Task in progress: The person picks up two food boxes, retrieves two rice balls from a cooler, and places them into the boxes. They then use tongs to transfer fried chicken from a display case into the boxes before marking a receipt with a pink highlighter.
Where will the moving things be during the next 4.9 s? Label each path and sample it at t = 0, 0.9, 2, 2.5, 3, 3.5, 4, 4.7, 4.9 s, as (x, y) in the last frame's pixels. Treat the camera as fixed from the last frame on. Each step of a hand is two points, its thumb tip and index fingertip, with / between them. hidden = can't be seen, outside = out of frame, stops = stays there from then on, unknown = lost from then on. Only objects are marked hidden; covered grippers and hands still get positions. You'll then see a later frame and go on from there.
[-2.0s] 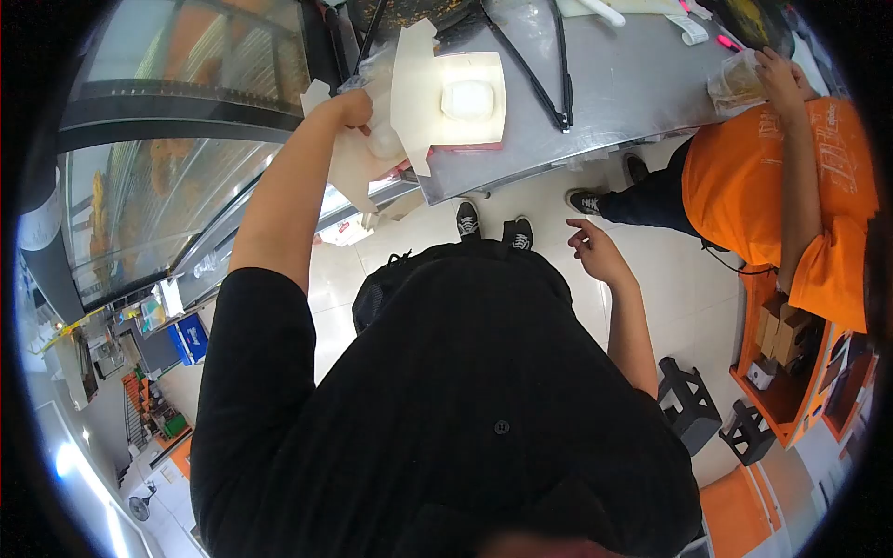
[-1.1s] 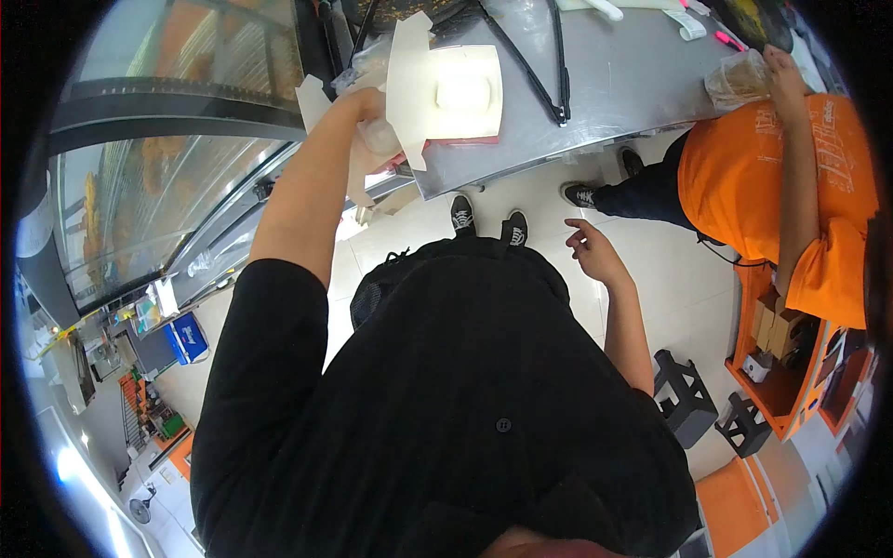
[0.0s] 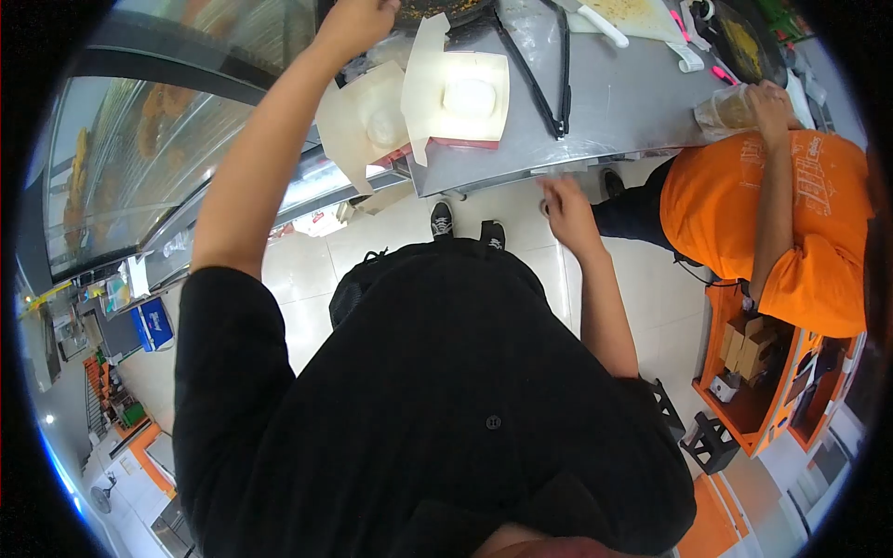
red and white paper food box: (460, 98) (460, 98) (452, 96) (448, 91) (438, 100) (431, 95) stops
wrapped white rice ball: (469, 98) (469, 98) (447, 102) (444, 104) (442, 108) (442, 108) (442, 108) hidden hidden
long black tongs: (546, 75) (546, 75) (546, 75) (546, 75) (546, 75) (546, 75) (541, 51) (420, 192) (297, 208)
sliding glass door: (160, 139) (160, 139) (160, 139) (160, 139) (160, 139) (160, 139) (153, 163) (121, 194) (108, 206)
left hand: (392, 6)/outside (342, 193)/(318, 169) (394, 164)/(384, 165) (396, 161)/(384, 158) (406, 175)/(391, 153) (305, 221)/(308, 215) (224, 152)/(175, 135) (164, 194)/(138, 169) (147, 219)/(124, 192)
right hand: (548, 196)/(542, 183) (490, 76)/(494, 66) (460, 123)/(439, 85) (461, 129)/(438, 86) (449, 100)/(471, 60) (514, 137)/(519, 140) (538, 104)/(585, 71) (393, 256)/(433, 217) (309, 282)/(304, 235)

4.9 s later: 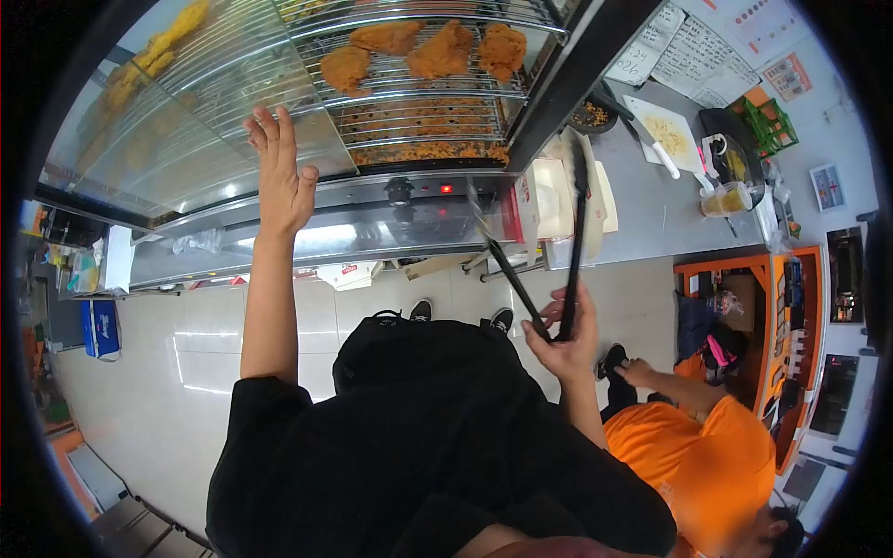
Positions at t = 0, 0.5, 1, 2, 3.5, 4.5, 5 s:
long black tongs: (544, 251) (318, 143) (324, 123) (352, 97) (492, 121) (673, 157) (685, 152)
sliding glass door: (244, 105) (213, 109) (216, 107) (226, 91) (284, 79) (536, 70) (536, 70)
fried chicken piece: (441, 52) (441, 52) (446, 48) (458, 52) (488, 119) (546, 177) (555, 170)
left hand: (319, 168)/(281, 105) (280, 183)/(265, 114) (286, 177)/(266, 113) (298, 170)/(265, 112) (360, 164)/(316, 98) (585, 169)/(509, 101) (579, 207)/(500, 168)
right hand: (526, 326)/(580, 277) (447, 224)/(511, 164) (473, 208)/(528, 155) (496, 206)/(514, 180) (578, 333)/(575, 286) (653, 169)/(636, 157) (681, 149)/(667, 129)

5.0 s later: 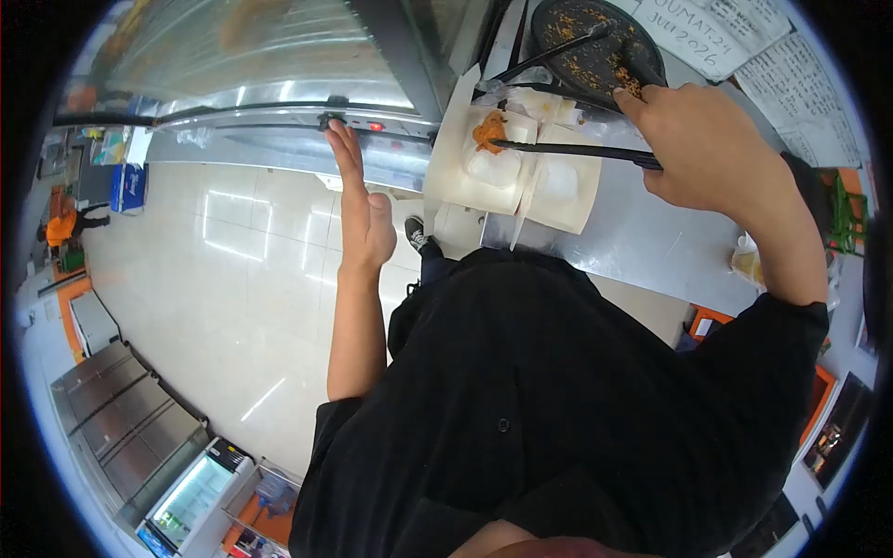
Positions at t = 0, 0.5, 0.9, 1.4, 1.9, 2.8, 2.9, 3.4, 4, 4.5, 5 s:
long black tongs: (583, 148) (551, 138) (550, 146) (556, 140) (573, 132) (661, 112) (694, 92) (636, 44) (652, 58) (624, 67) (620, 79)
fried chicken piece: (490, 133) (504, 135) (516, 141) (509, 136) stops
left hand: (383, 195)/(323, 129) (462, 180)/(418, 137) (462, 185)/(421, 143) (464, 188)/(426, 143) (465, 189)/(430, 144) (435, 200)/(405, 159) (413, 208)/(391, 171) (421, 209)/(400, 167) (442, 209)/(417, 170) (459, 210)/(430, 169) (463, 205)/(430, 164)
right hand: (667, 157)/(651, 116) (638, 182)/(621, 163) (634, 184)/(623, 170) (626, 181)/(616, 169) (652, 164)/(641, 147) (718, 165)/(717, 125) (736, 167)/(746, 122) (633, 91)/(669, 84) (638, 91)/(685, 97) (635, 94)/(673, 86) (600, 168)/(619, 145)

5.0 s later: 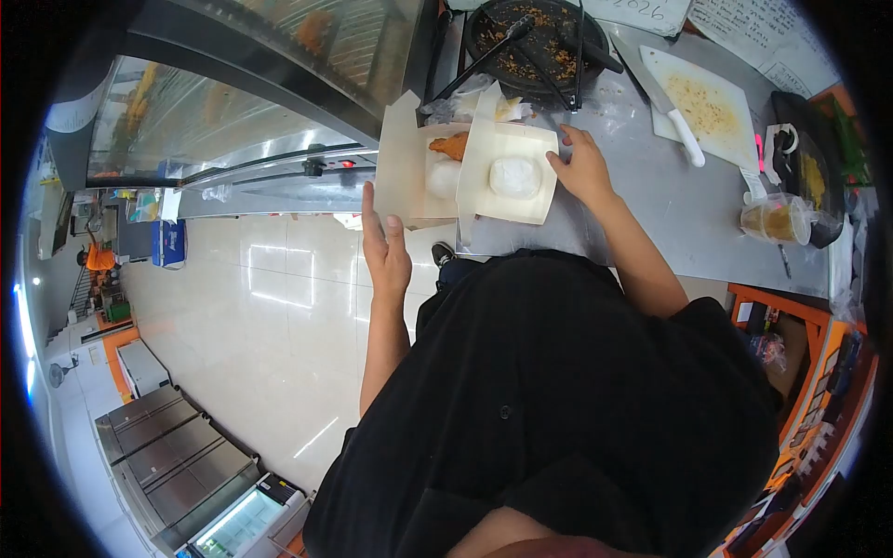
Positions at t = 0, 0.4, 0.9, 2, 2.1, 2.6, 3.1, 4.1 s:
drink cup in a clear plastic bag: (776, 218) (776, 218) (776, 218) (776, 218) (776, 218) (781, 208) (751, 179) (769, 186)
left hand: (392, 212)/(367, 185) (364, 221)/(350, 200) (360, 243)/(366, 244) (668, 302)/(664, 292) (736, 305)/(739, 265) (795, 243)/(786, 200) (765, 203)/(748, 164) (749, 252)/(743, 237)
right hand: (548, 153)/(564, 126) (555, 192)/(570, 197) (584, 214)/(587, 215) (616, 420)/(614, 421) (650, 425)/(647, 425) (700, 406)/(697, 406) (756, 355)/(754, 355) (792, 244)/(789, 226)

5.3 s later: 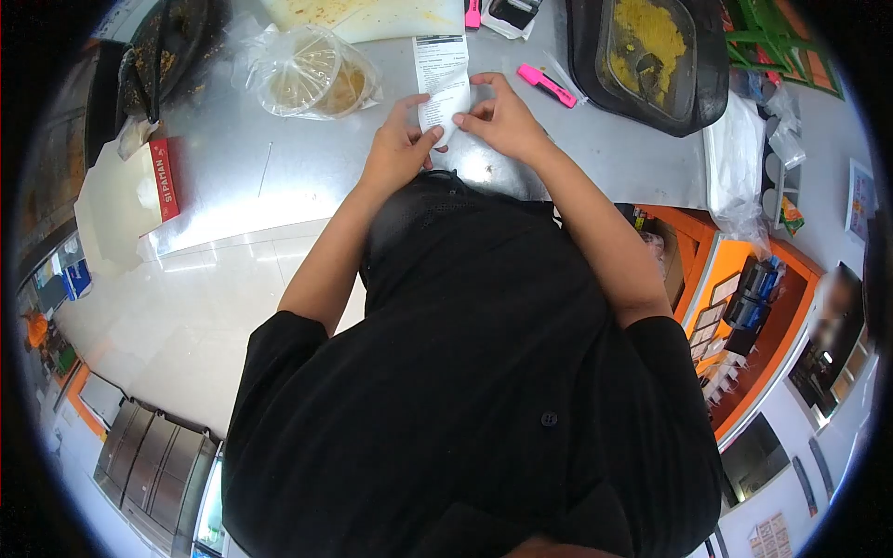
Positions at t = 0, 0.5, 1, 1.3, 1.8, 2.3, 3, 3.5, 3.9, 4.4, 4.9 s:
black and clear pen: (560, 153) (560, 153) (513, 138) (473, 143) (481, 146) stops
pink highlighter: (547, 85) (547, 85) (547, 85) (547, 85) (547, 85) (547, 85) (547, 85) (547, 85) (547, 85) (545, 86) (509, 127)
pink highlighter cap: (527, 74) (527, 74) (527, 74) (527, 74) (527, 74) (527, 74) (527, 74) (527, 74) (527, 74) (528, 74) (475, 130)
left hand: (442, 131)/(425, 102) (441, 137)/(436, 114) (437, 142)/(431, 106) (433, 155)/(428, 108) (392, 164)/(384, 140) (407, 164)/(404, 144) (404, 156)/(398, 138) (404, 157)/(401, 140) (407, 155)/(401, 138) (406, 155)/(401, 138) (483, 138)/(474, 110)
right hand: (454, 116)/(471, 86) (461, 120)/(490, 124) (522, 154)/(523, 142) (481, 155)/(470, 138) (703, 174)/(718, 159) unknown

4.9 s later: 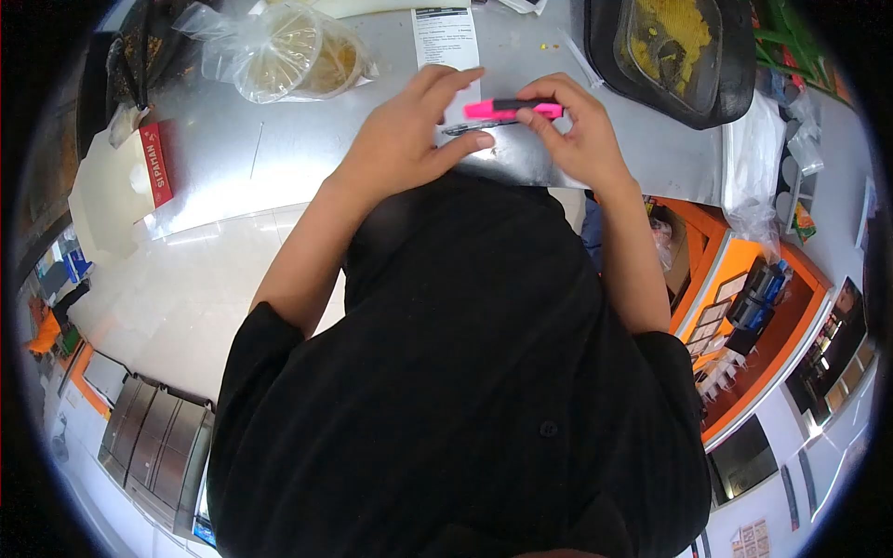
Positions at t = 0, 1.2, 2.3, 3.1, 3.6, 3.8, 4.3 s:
pink highlighter: (516, 109) (498, 33) (455, 45) (477, 38) (473, 57) (474, 60) (487, 56)
pink highlighter cap: (479, 110) (429, 109) stops
left hand: (485, 124)/(477, 92) (443, 121)/(423, 108) stops
right hand: (522, 116)/(527, 89) (481, 35)/(483, 22) (430, 37)/(449, 58) (464, 25)/(468, 32) (454, 56)/(463, 50) (454, 61)/(464, 55) (467, 56)/(479, 52)

